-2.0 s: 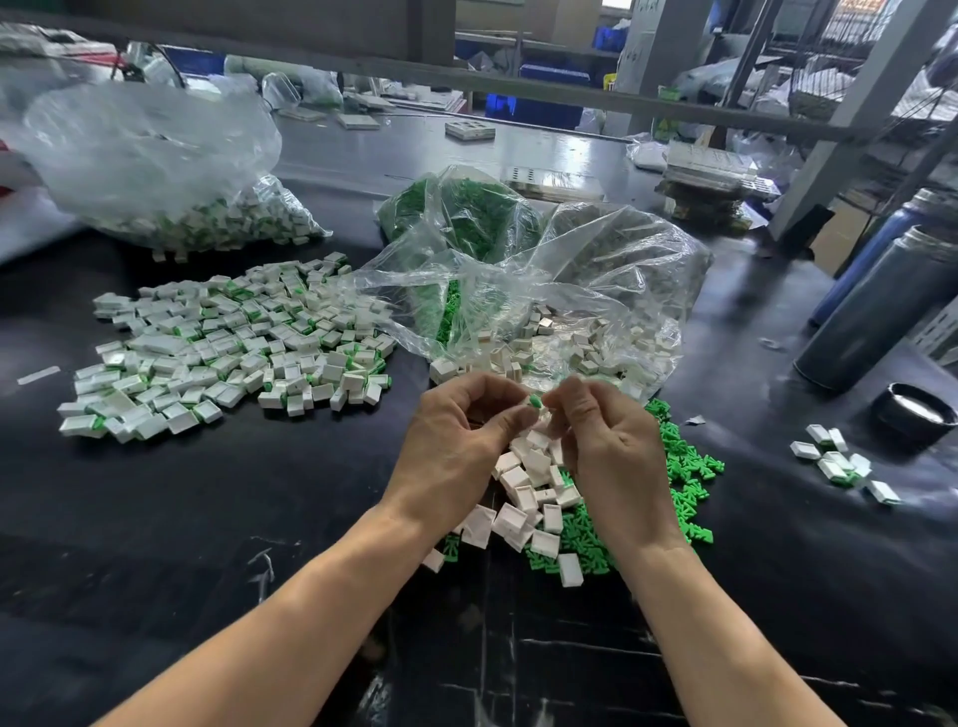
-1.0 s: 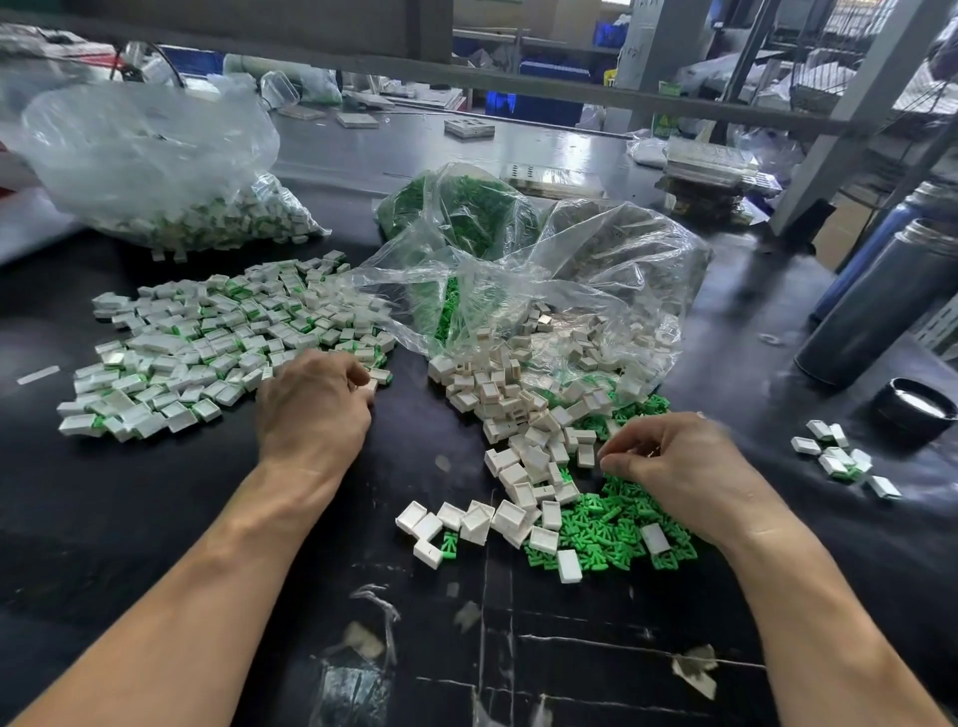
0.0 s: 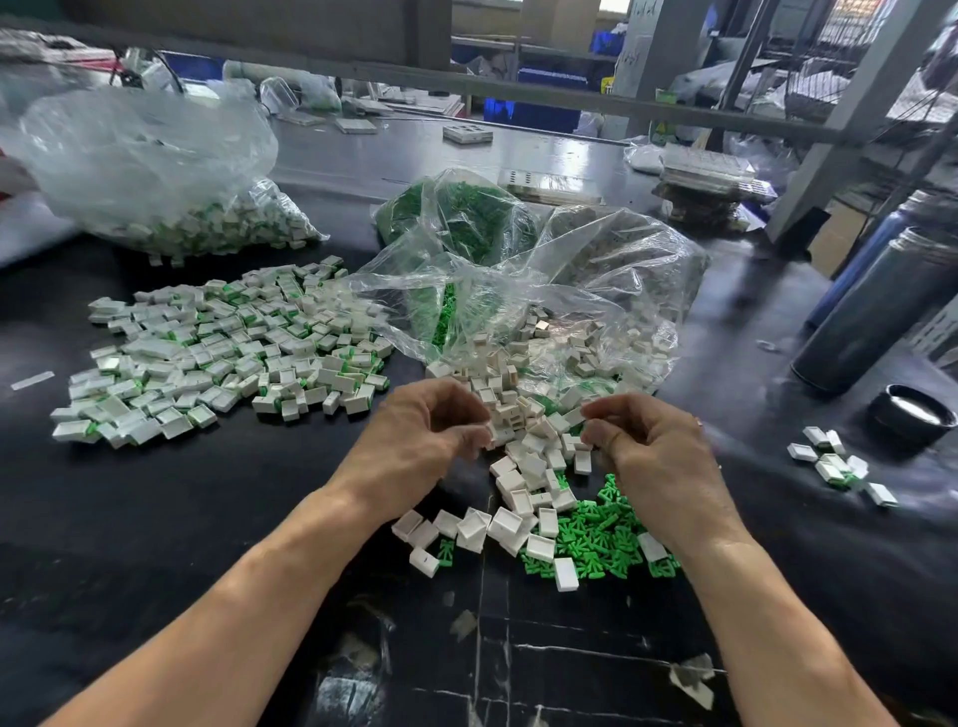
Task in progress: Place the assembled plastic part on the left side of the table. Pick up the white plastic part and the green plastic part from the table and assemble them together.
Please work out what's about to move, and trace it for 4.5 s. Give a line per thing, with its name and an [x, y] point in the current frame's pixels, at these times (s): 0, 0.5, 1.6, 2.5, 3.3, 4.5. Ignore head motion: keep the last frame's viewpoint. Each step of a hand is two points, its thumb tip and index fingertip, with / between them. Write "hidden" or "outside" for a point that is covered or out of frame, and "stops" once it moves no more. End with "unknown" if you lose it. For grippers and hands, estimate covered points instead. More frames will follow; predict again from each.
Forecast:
white plastic housing: [491, 433] [511, 419] [514, 420] [512, 431] [550, 425] [544, 421]
green plastic clip: [585, 420] [527, 412] [523, 415] [519, 427] [559, 420] [548, 416]
left hand: [490, 435]/[490, 423] [508, 430]/[509, 413] [518, 428]/[514, 426] [508, 442]/[510, 437] [555, 431]/[550, 421] [553, 424]/[546, 422]
right hand: [589, 420]/[583, 413] [529, 428]/[533, 405] [529, 421]/[531, 422] [523, 443]/[517, 440] [571, 388]/[508, 435] [563, 391]/[515, 429]

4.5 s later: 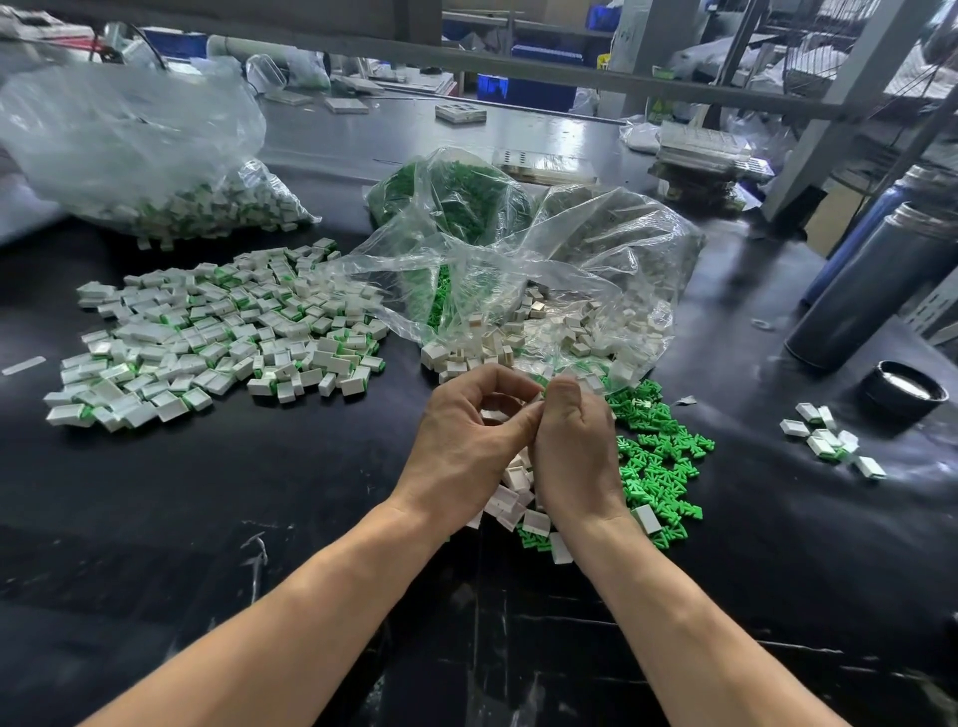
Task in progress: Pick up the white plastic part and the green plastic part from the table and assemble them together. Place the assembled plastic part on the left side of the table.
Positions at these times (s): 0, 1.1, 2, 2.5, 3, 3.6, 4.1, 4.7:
white plastic housing: [539, 399] [517, 384] [505, 397] hidden hidden hidden hidden hidden
green plastic clip: [543, 394] [514, 378] hidden hidden hidden hidden hidden hidden
white plastic housing: hidden hidden hidden hidden hidden [497, 445] [484, 438] [483, 398]
left hand: [548, 401]/[542, 399] [516, 390]/[509, 380] [522, 403]/[514, 387] [400, 384]/[392, 370] [338, 373]/[328, 349] [503, 453]/[517, 441] [495, 449]/[494, 431] [488, 408]/[477, 395]
right hand: [558, 369]/[511, 407] [545, 362]/[531, 380] [523, 391]/[518, 397] [605, 350]/[587, 433] [603, 412]/[605, 414] [600, 447]/[602, 442] [590, 433]/[606, 437] [578, 393]/[583, 387]

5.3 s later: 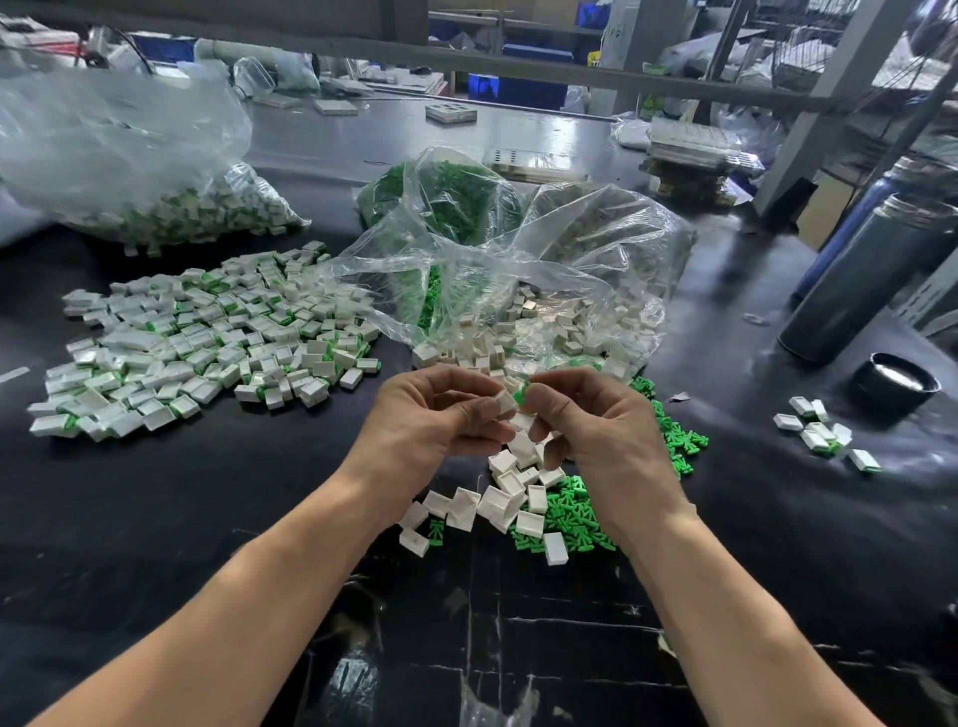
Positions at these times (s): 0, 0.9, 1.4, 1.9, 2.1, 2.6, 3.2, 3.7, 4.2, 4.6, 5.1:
white plastic housing: [504, 402] [509, 407] [502, 414] [522, 400] [536, 397] [539, 397] [533, 399] [526, 390] [450, 408] hidden hidden
green plastic clip: [519, 396] [516, 400] [508, 408] [529, 397] [544, 394] [544, 393] [536, 388] [530, 384] hidden hidden hidden
left hand: [499, 409]/[499, 396] [509, 412]/[503, 403] [491, 421]/[495, 413] [517, 404]/[518, 396] [533, 404]/[533, 399] [545, 404]/[540, 400] [542, 402]/[536, 402] [530, 397]/[521, 390] [455, 410]/[454, 408] [369, 382]/[370, 379] [477, 418]/[465, 420]
right hand: [531, 393]/[529, 393] [525, 399]/[523, 401] [514, 411]/[512, 416] [558, 356]/[519, 391] [555, 351]/[505, 425] [561, 369]/[498, 402] [557, 369]/[502, 403] [556, 345]/[511, 411] [561, 370]/[547, 406] [587, 398]/[592, 428] [568, 463]/[595, 462]

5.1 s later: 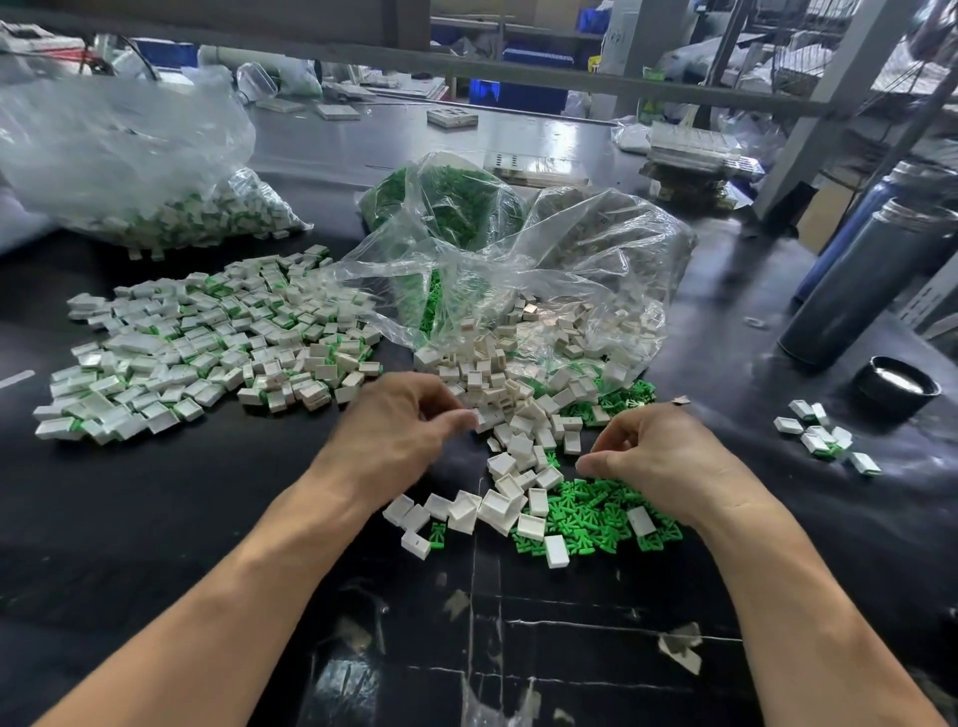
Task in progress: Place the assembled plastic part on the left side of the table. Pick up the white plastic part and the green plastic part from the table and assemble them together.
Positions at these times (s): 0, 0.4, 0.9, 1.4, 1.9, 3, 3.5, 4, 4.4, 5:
white plastic housing: hidden [505, 470] [505, 465] [499, 413] [500, 399] [511, 401] [513, 404] [508, 408] [505, 409] [518, 394]
green plastic clip: hidden hidden [577, 396] [552, 393] [539, 389] [518, 392] [521, 397] [515, 403] [513, 406] [526, 389]
left hand: [479, 421]/[467, 423] [520, 457]/[506, 461] [512, 454]/[505, 447] [502, 420]/[504, 408] [497, 406]/[493, 386] [511, 410]/[505, 396] [513, 410]/[511, 406] [508, 413]/[508, 410] [504, 414]/[507, 415] [519, 401]/[518, 394]
right hand: [569, 466]/[596, 465] [572, 465]/[600, 460] [575, 400]/[573, 390] [565, 394]/[563, 384] [553, 388]/[545, 378] [525, 397]/[523, 400] [525, 400]/[528, 404] [524, 410]/[521, 408] [522, 412]/[516, 409] [567, 357]/[522, 406]

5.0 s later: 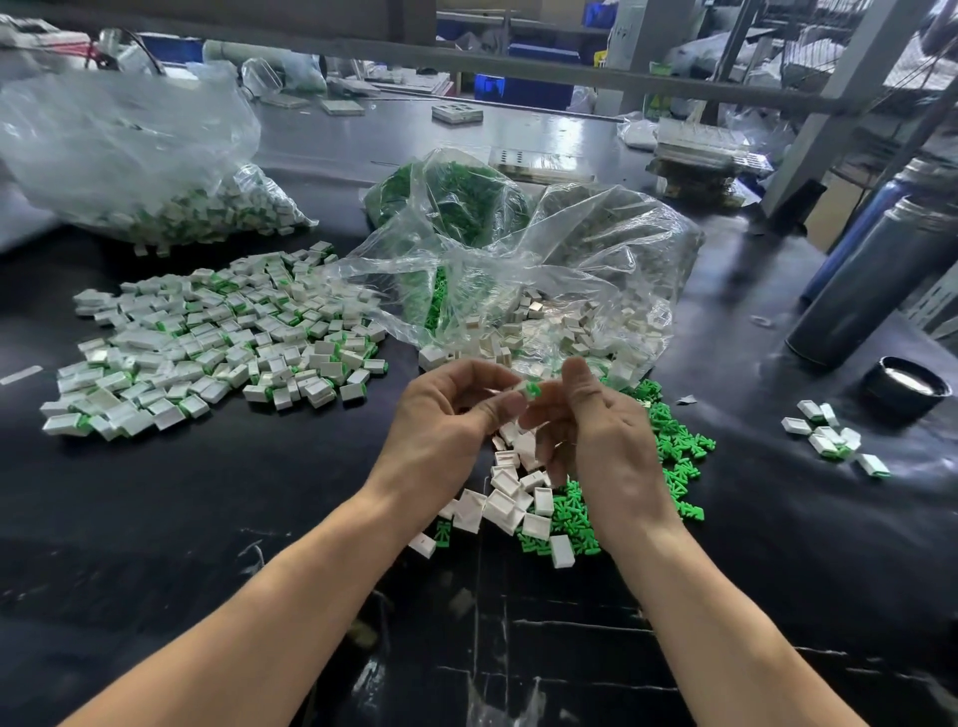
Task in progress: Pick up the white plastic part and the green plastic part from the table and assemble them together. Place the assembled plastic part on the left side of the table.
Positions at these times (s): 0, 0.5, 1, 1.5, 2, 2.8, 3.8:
white plastic housing: [524, 393] [554, 404] [549, 402] [527, 387] [511, 397] hidden hidden
green plastic clip: [531, 388] [558, 399] [545, 392] [531, 384] hidden hidden hidden
left hand: [524, 399]/[523, 393] [558, 411]/[557, 410] [556, 410]/[552, 411] [528, 395]/[523, 388] [524, 412]/[516, 390] [348, 371]/[346, 362] [485, 411]/[475, 404]
right hand: [573, 356]/[527, 405] [567, 371]/[511, 405] [569, 377]/[509, 411] [571, 354]/[531, 404] [524, 392]/[524, 398] [587, 393]/[586, 414] [549, 443]/[561, 455]

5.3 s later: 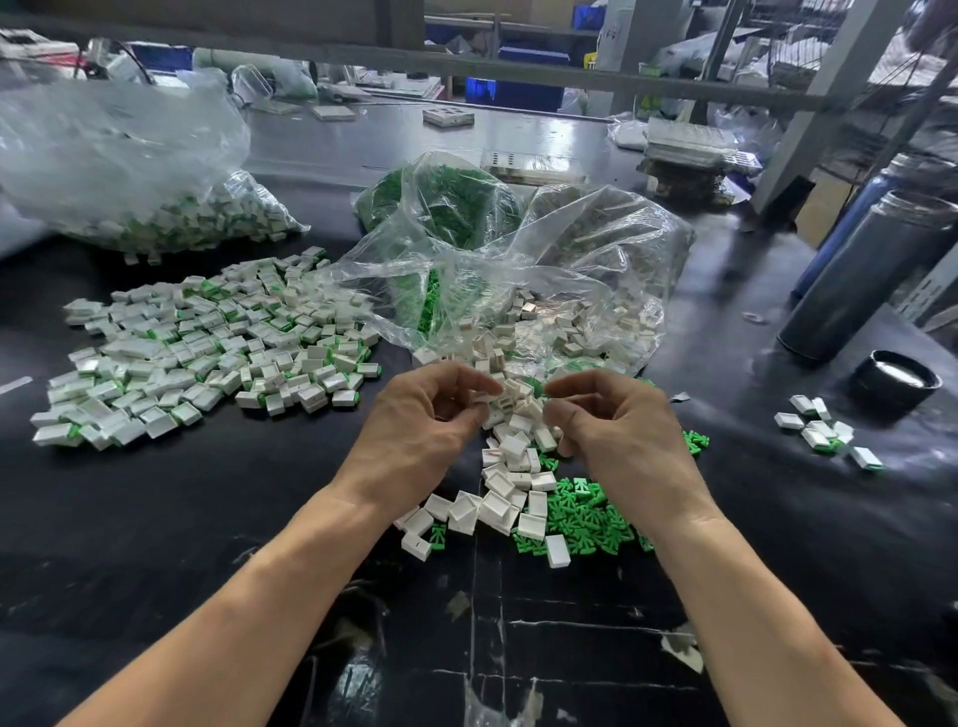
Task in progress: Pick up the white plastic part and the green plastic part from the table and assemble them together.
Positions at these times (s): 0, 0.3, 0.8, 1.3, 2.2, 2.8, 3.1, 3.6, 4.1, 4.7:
white plastic housing: [493, 399] [504, 407] [511, 405] [507, 407] [501, 400] [508, 413] [516, 396] [539, 401] stops
green plastic clip: [537, 390] [523, 398] [518, 399] [514, 406] [507, 395] [514, 409] [521, 390] [543, 398] hidden hidden
left hand: [489, 411]/[501, 392] [511, 422]/[510, 407] [519, 419]/[520, 408] [510, 414]/[513, 400] [506, 404]/[510, 398] [506, 420]/[511, 409] [519, 405]/[518, 392] [545, 411]/[541, 402] [543, 404]/[541, 399] [546, 400]/[542, 397]
right hand: [543, 403]/[545, 391] [526, 397]/[528, 390] [525, 394]/[527, 390] [519, 406]/[523, 409] [513, 401]/[513, 407] [518, 421]/[513, 420] [558, 361]/[529, 400] [556, 365]/[489, 406] [557, 366]/[510, 406] [553, 367]/[504, 407]

